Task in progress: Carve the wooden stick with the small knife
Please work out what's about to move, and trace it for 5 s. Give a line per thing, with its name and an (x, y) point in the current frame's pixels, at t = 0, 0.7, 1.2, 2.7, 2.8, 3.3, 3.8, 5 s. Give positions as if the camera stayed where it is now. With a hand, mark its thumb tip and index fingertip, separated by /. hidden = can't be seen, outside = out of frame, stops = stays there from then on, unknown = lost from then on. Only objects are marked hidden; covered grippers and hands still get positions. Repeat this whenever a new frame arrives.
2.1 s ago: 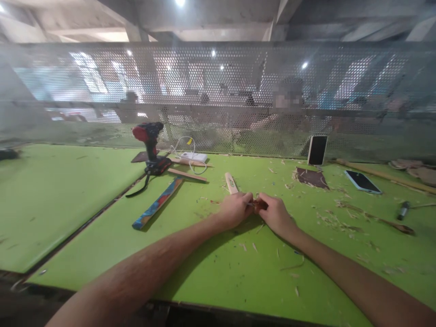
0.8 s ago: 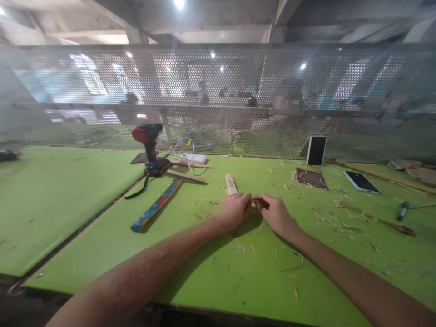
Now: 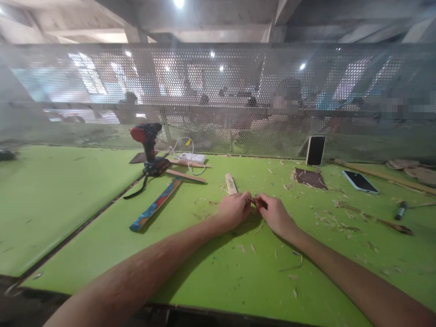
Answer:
flat pale wooden stick: (234, 193) (234, 193) (234, 193) (236, 197) (236, 197) (235, 197) (235, 197) (253, 202)
small carving knife: (256, 202) (256, 202) (255, 204) (267, 194) (268, 194) (267, 193) (262, 196) (263, 199)
left hand: (248, 203)/(248, 204) (247, 203)/(247, 206) (248, 205)/(248, 208) (242, 185)/(242, 189) (240, 182)/(243, 181) (235, 184)/(238, 180) (233, 198)/(240, 196) (258, 205)/(258, 204)
right hand: (258, 206)/(251, 206) (258, 207)/(251, 207) (257, 209)/(255, 209) (260, 194)/(261, 199) (261, 193)/(262, 198) (262, 195)/(258, 194) (261, 200)/(256, 199) (264, 196)/(262, 205)

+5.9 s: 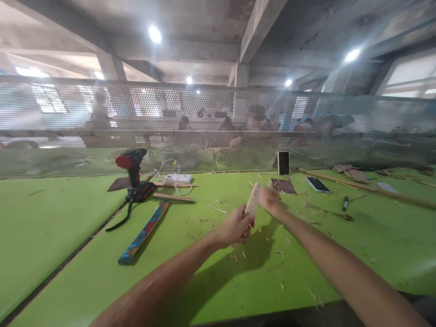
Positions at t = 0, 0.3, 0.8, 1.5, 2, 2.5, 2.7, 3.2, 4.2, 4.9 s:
flat pale wooden stick: (249, 210) (235, 205) (234, 206) (231, 208) (237, 206) (236, 209) (237, 209) (239, 210) hidden (239, 210)
small carving knife: (263, 193) (251, 193) (243, 201) (264, 189) (245, 203) (245, 203) (245, 202) (266, 191) (246, 205) (248, 203)
left hand: (252, 215)/(252, 216) (239, 210)/(240, 211) (235, 214)/(238, 214) (237, 214)/(237, 214) (241, 213)/(241, 215) (238, 216)/(239, 217) (237, 215)/(239, 215) (244, 217)/(245, 218) unknown
right hand: (252, 188)/(256, 183) (252, 193)/(251, 199) (246, 197)/(246, 202) (263, 189)/(263, 197) (247, 201)/(247, 208) (250, 202)/(248, 207) (248, 201)/(247, 206) (267, 192)/(267, 196) (246, 200)/(244, 207) (251, 199)/(249, 206)

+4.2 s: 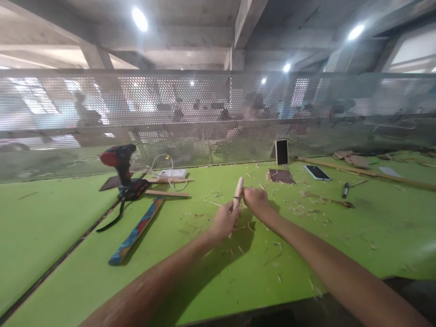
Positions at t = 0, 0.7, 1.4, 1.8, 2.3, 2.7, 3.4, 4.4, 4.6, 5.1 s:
small carving knife: (243, 197) (245, 195) (243, 196) (241, 201) (246, 196) (247, 194) (260, 185) (243, 199) (242, 198) (245, 193)
right hand: (243, 192)/(241, 199) (248, 191)/(247, 198) (244, 196)/(244, 203) (242, 197)/(242, 205) (245, 199)/(246, 202) (247, 199)/(247, 199) (259, 185)/(259, 191) (243, 197)/(242, 204) (243, 197)/(241, 204) (247, 194)/(245, 201)

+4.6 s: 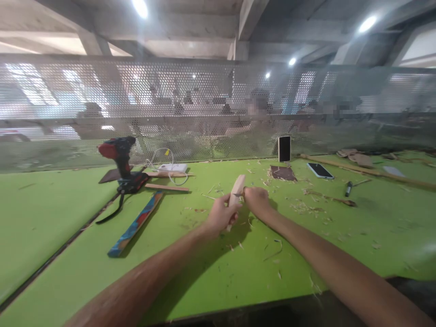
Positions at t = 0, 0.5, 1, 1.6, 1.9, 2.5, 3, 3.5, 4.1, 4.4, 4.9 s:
flat pale wooden stick: (234, 200) (234, 201) (241, 206) (235, 201) (235, 202) (237, 205) stops
small carving knife: (243, 194) (246, 189) (263, 180) (246, 190) (250, 188) (257, 184) (254, 185) (252, 187) (253, 188) (258, 186) (252, 188)
left hand: (239, 205)/(239, 200) (240, 206)/(239, 201) (246, 212)/(242, 200) (240, 208)/(238, 196) (240, 208)/(239, 199) (242, 214)/(239, 202) (238, 212)/(238, 198) stops
right hand: (244, 193)/(242, 200) (248, 191)/(246, 197) (260, 185)/(262, 187) (248, 191)/(246, 197) (252, 190)/(249, 193) (262, 187)/(261, 191) (256, 187)/(254, 193) (255, 189)/(253, 194) (255, 189)/(255, 193) (261, 188)/(260, 192) (254, 189)/(253, 195)

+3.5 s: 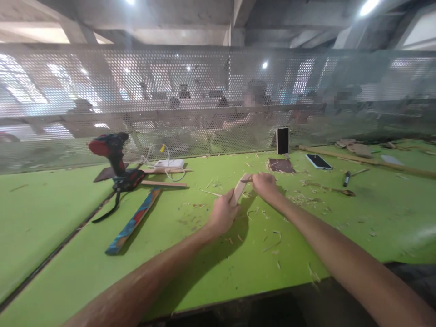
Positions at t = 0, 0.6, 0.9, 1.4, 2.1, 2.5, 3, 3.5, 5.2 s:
flat pale wooden stick: (235, 197) (235, 199) (236, 200) (234, 200) (239, 198) (235, 201) (231, 212) (231, 215) (228, 216)
small carving knife: (251, 180) (252, 181) (257, 179) (251, 181) (267, 170) (253, 176) (244, 182) stops
left hand: (237, 206)/(240, 197) (237, 207)/(241, 198) (237, 208)/(239, 197) (236, 208)/(239, 197) (241, 208)/(241, 194) (241, 200)/(236, 186) (242, 193)/(242, 193) (243, 198)/(240, 198) (242, 198)/(239, 199)
right hand: (253, 182)/(252, 187) (254, 182)/(253, 186) (259, 181)/(259, 185) (253, 182)/(252, 188) (268, 173)/(268, 177) (254, 178)/(252, 184) (245, 181)/(244, 186) (246, 181)/(245, 189) (246, 184)/(246, 192)

